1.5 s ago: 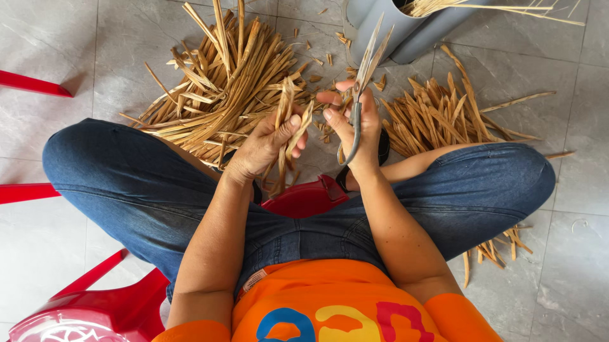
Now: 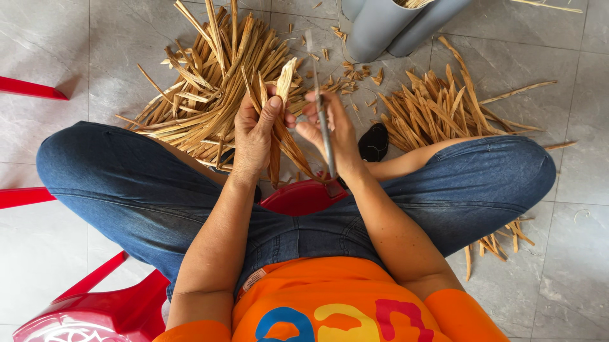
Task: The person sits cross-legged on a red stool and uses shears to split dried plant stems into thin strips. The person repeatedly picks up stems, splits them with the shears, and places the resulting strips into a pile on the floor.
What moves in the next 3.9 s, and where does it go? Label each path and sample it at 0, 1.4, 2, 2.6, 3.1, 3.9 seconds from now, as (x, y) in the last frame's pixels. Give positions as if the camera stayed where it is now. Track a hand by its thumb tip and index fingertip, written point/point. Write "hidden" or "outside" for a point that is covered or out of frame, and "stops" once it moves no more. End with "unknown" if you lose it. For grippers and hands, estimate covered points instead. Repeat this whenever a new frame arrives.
metal shears with grey handles: (320, 112) (301, 118) (308, 113) (305, 113) (294, 119) (290, 121)
bunch of dried stems: (276, 119) (275, 124) (277, 129) (268, 130) (269, 127) (262, 133)
left hand: (274, 99)/(278, 91) (278, 102)/(278, 96) (280, 104)/(281, 94) (262, 103)/(274, 91) (277, 107)/(271, 86) (248, 120)/(251, 102)
right hand: (298, 125)/(308, 96) (284, 138)/(293, 109) (291, 130)/(298, 117) (287, 147)/(291, 112) (273, 150)/(286, 118) (263, 155)/(274, 123)

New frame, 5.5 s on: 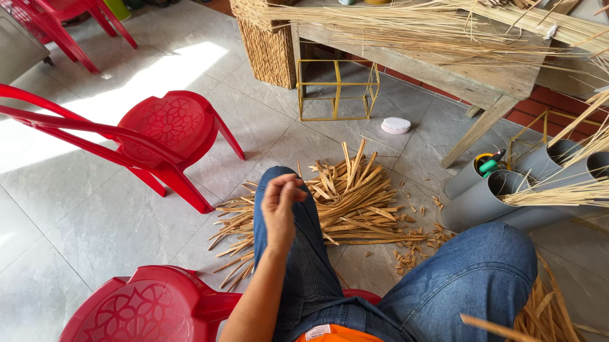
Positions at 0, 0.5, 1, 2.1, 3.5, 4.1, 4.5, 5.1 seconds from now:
metal shears with grey handles: hidden hidden hidden (457, 201) (512, 201) (531, 224) (536, 224) (528, 221)
dried plant stem: hidden hidden hidden hidden (446, 198) (446, 252) (446, 252) (445, 233)
left hand: (290, 185)/(293, 179) (265, 193)/(266, 190) (322, 207)/(324, 205) (308, 218)/(311, 216) (413, 197)/(416, 194) (462, 197)/(463, 194) (438, 246)/(436, 242) (415, 269)/(410, 258)

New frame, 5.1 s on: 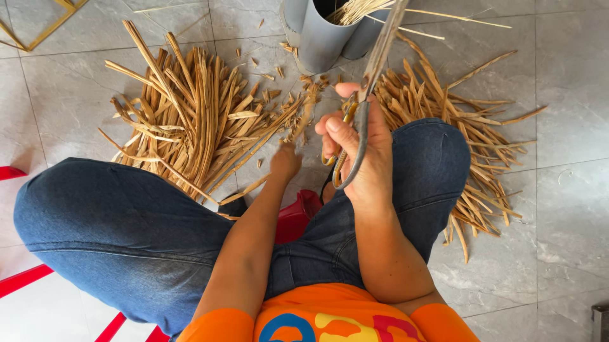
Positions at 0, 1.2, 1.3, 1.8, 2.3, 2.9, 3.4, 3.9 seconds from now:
metal shears with grey handles: (364, 97) (287, 158) (276, 165) (275, 171) (275, 164) (302, 132) (302, 113) (304, 112)
dried plant stem: (301, 123) outside outside outside outside (61, 257) hidden hidden
left hand: (306, 152)/(297, 142) (246, 185)/(243, 159) (250, 187)/(245, 161) (256, 183)/(246, 163) (249, 185)/(246, 165) (77, 98)/(60, 94) (203, 126)/(194, 123) (199, 122)/(191, 128)
right hand: (334, 121)/(342, 88) (268, 200)/(276, 136) (258, 211)/(267, 146) (256, 202)/(264, 159) (256, 191)/(263, 158) (285, 149)/(278, 134) (286, 128)/(283, 119) (287, 124)/(284, 114)

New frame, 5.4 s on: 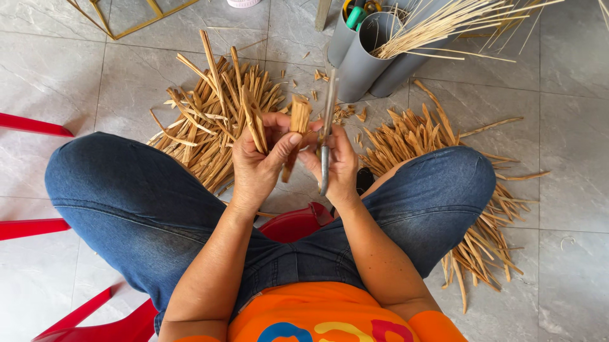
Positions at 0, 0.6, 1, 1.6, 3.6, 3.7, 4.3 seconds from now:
metal shears with grey handles: (326, 133) (374, 129) (349, 125) (309, 138) (329, 110) (326, 110) (331, 104)
dried plant stem: (255, 131) (287, 137) (270, 131) (257, 128) hidden hidden hidden
dried plant stem: (297, 131) (327, 139) (305, 143) (295, 144) hidden hidden hidden
left hand: (295, 136)/(289, 122) (320, 154)/(320, 138) (305, 134)/(304, 120) (290, 129)/(288, 122) (203, 18)/(192, 24) (222, 69)/(215, 74) (243, 111)/(233, 113)
right hand: (299, 153)/(314, 126) (331, 145)/(354, 116) (317, 146)/(334, 114) (284, 163)/(307, 120) (310, 122)/(312, 117) (310, 119)/(311, 115) (315, 112)/(313, 111)

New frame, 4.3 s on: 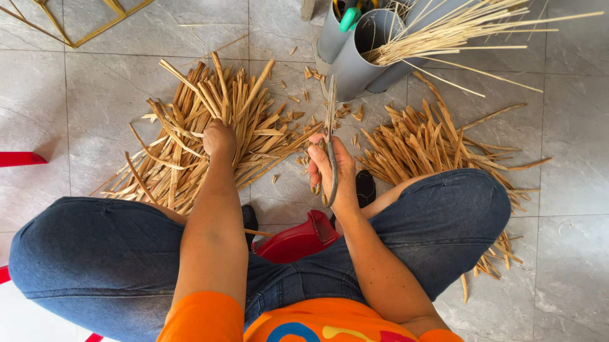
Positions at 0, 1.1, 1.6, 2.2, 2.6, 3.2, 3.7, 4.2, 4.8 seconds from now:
metal shears with grey handles: (329, 135) (368, 156) (322, 186) (316, 196) (311, 188) (325, 174) (323, 154) (332, 141) (354, 146)
dried plant stem: hidden (272, 175) (236, 193) (250, 189) (248, 185) (164, 170) (203, 103) (215, 122) (255, 105)
dried plant stem: hidden (276, 191) (247, 191) (262, 188) (260, 183) (179, 161) hidden hidden hidden
dried plant stem: (252, 95) (326, 169) (282, 192) (299, 195) (294, 190) (217, 162) hidden hidden hidden
left hand: (230, 124)/(219, 127) (300, 185)/(300, 174) (279, 189)/(271, 175) (295, 194)/(289, 183) (292, 189)/(286, 179) (193, 152)/(195, 142) (222, 109)/(213, 114) (231, 131)/(221, 136) (278, 119)/(279, 113)
right hand: (312, 146)/(309, 142) (331, 179)/(344, 157) (296, 212)/(310, 171) (289, 224)/(310, 172) (289, 211)/(304, 176) (300, 190)/(307, 173) (302, 168)/(303, 155) (314, 152)/(313, 142) (326, 158)/(340, 136)

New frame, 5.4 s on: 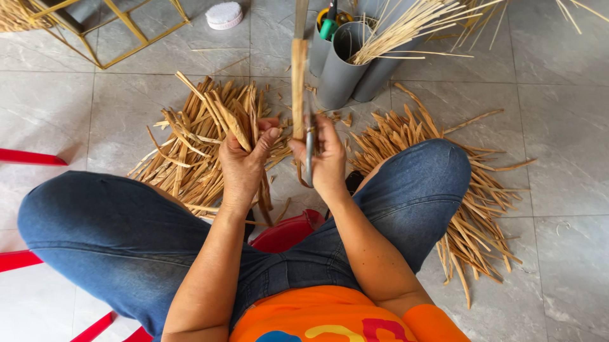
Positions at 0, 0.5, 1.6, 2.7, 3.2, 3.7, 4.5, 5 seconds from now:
metal shears with grey handles: (308, 119) (299, 141) (300, 142) (300, 142) (311, 124) (314, 114) (336, 113) (282, 143)
dried plant stem: (238, 131) (227, 134) (248, 137) (243, 133) (200, 104) (228, 134) (268, 112) (217, 138)
dried plant stem: (254, 131) (244, 130) (266, 139) (260, 135) hidden hidden (278, 112) (232, 133)
dried plant stem: (298, 109) (265, 129) (290, 140) (282, 139) hidden hidden hidden hidden
dried plant stem: hidden hidden hidden hidden hidden (251, 126) (320, 81) (277, 120)
left hand: (275, 133)/(270, 129) (260, 131)/(255, 118) (283, 145)/(283, 132) (279, 139)/(278, 126) (220, 102)/(221, 107) (255, 143)/(246, 145) (290, 127)/(291, 122) (263, 138)/(257, 131)
right hand: (291, 142)/(303, 120) (275, 155)/(288, 125) (275, 160)/(293, 122) (280, 152)/(289, 133) (293, 134)/(293, 124) (300, 121)/(299, 115) (312, 126)/(330, 104) (270, 159)/(280, 137)

